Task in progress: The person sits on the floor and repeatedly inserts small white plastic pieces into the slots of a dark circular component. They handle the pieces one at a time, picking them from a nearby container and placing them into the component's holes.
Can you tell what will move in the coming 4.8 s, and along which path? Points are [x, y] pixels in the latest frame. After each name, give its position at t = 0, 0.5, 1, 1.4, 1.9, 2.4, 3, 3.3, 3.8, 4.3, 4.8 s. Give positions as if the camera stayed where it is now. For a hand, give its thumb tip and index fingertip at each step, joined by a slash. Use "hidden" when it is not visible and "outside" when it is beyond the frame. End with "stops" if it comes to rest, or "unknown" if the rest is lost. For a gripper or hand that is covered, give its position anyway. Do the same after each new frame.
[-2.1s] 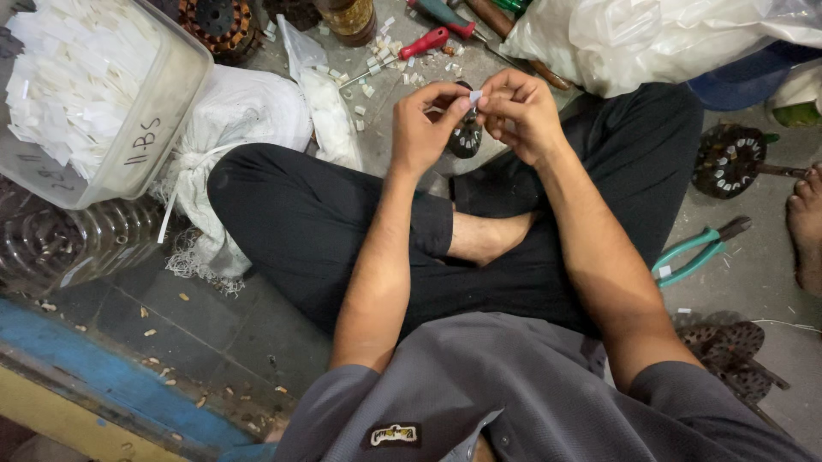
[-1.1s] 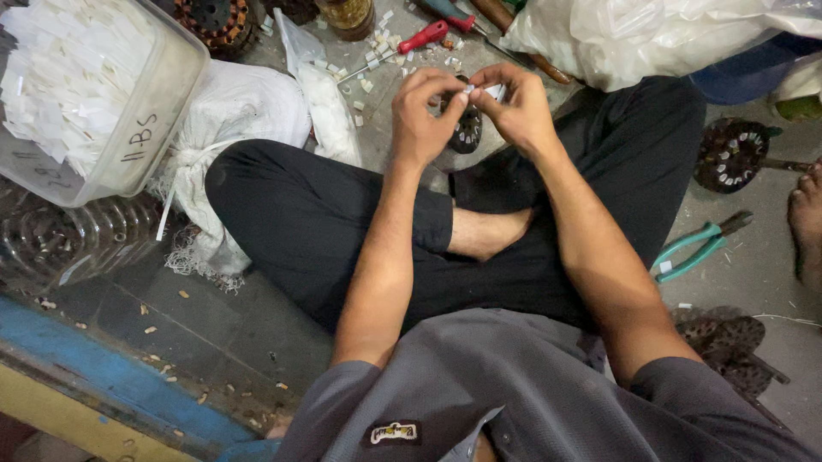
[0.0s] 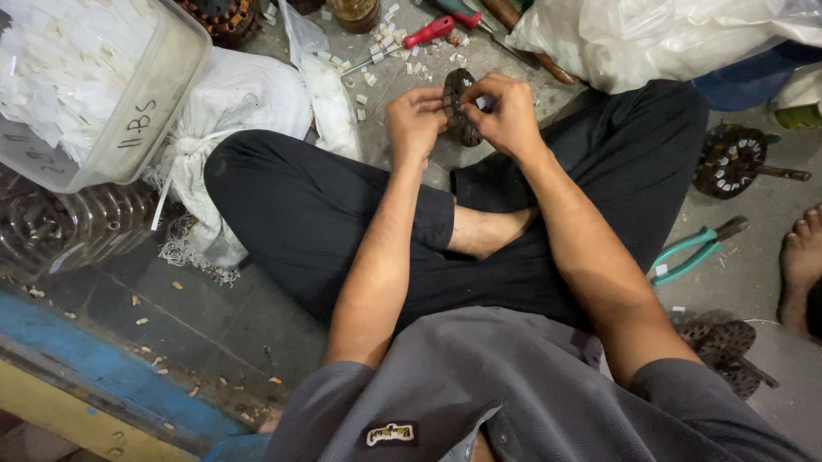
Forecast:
small white plastic piece: hidden hidden [490, 108] [477, 81] [474, 85] [477, 100] [464, 89] [461, 104] hidden hidden hidden
left hand: [449, 113]/[444, 93] [479, 109]/[477, 100] [478, 102]/[482, 94] [468, 87]/[466, 81] [469, 84]/[467, 84] [469, 97]/[467, 96] [456, 76]/[446, 82] [454, 97]/[452, 97] [449, 111]/[446, 92] stops
right hand: [466, 107]/[467, 98] [507, 58]/[473, 62] [513, 54]/[470, 67] [485, 83]/[489, 77] [479, 87]/[483, 84] [477, 98]/[482, 97] [471, 91]/[474, 79] [468, 105]/[470, 94] [467, 107]/[468, 98] [467, 111]/[466, 100] [469, 114]/[466, 103]

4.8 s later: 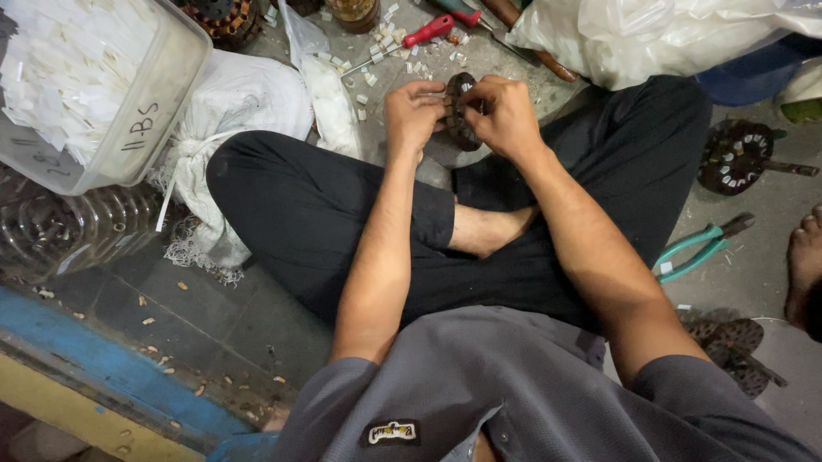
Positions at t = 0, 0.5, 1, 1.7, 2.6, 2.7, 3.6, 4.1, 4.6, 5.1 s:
dark slotted stator with shaft: [462, 110] [462, 113] [462, 113] [462, 113] [462, 113] [462, 113] [452, 109] [475, 112] [519, 122] [568, 146]
left hand: [445, 107]/[443, 87] [470, 99]/[469, 79] [452, 77]/[449, 59] [465, 83]/[463, 76] [447, 70]/[437, 73] [448, 77]/[441, 83] [438, 108]/[437, 92] [461, 106]/[460, 97] [715, 229]/[764, 192] [713, 250]/[764, 216]
right hand: [468, 111]/[464, 99] [508, 50]/[477, 44] [468, 96]/[467, 78] [478, 79]/[484, 79] [468, 84]/[472, 70] [464, 86]/[466, 77] [459, 103]/[457, 94] [482, 120]/[482, 104] [485, 135]/[519, 88] [581, 137]/[602, 118]

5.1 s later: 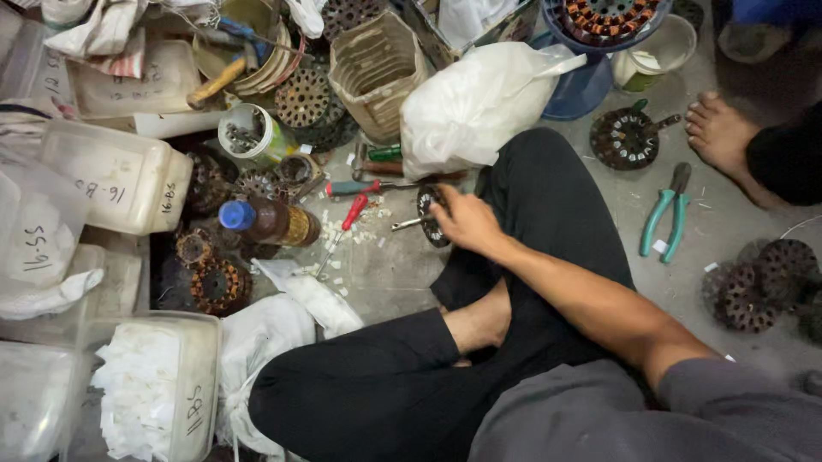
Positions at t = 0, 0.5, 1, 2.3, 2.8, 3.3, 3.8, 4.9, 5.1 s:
dark slotted stator with shaft: [434, 216] [621, 185] [631, 200] [599, 175] stops
dark slotted stator with shaft: [785, 269] [785, 269] [785, 269] [636, 202] [353, 263] [349, 247] [358, 248] stops
left hand: [483, 260]/[481, 226] [483, 290]/[478, 253] [513, 288]/[502, 248] [539, 306]/[529, 254] [322, 260]/[323, 263] [308, 236]/[322, 249] [334, 238]/[324, 227] [347, 234]/[344, 234] [346, 235]/[343, 234]
right hand: [434, 206]/[441, 184] [664, 172]/[655, 178] [652, 207]/[668, 202] [759, 216]/[744, 225] [366, 208]/[370, 203] [399, 218]/[400, 200] [365, 237]/[364, 230] [353, 231]/[354, 223] [353, 229]/[349, 221]

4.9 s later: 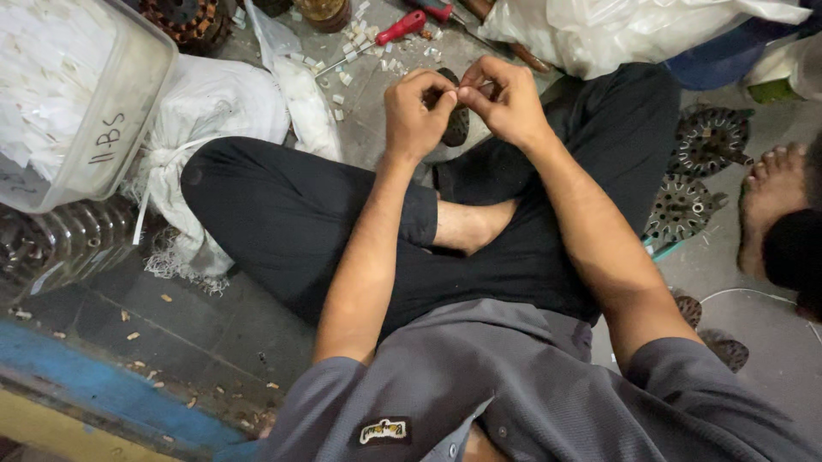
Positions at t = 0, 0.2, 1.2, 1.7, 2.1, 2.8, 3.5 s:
dark slotted stator with shaft: [453, 115] [453, 115] [453, 115] [440, 105] stops
small white plastic piece: [457, 90] [461, 89] [452, 93] [434, 97] [433, 97] [432, 101] hidden
left hand: [455, 92]/[452, 90] [455, 93]/[454, 88] [446, 94]/[444, 92] [426, 88]/[424, 86] [426, 91]/[425, 89] [429, 103]/[425, 88] [426, 103]/[423, 88]
right hand: [462, 93]/[468, 85] [463, 91]/[464, 78] [455, 95]/[456, 83] [443, 101]/[445, 93] [442, 106]/[444, 84] [447, 106]/[444, 97] [450, 112]/[448, 99]

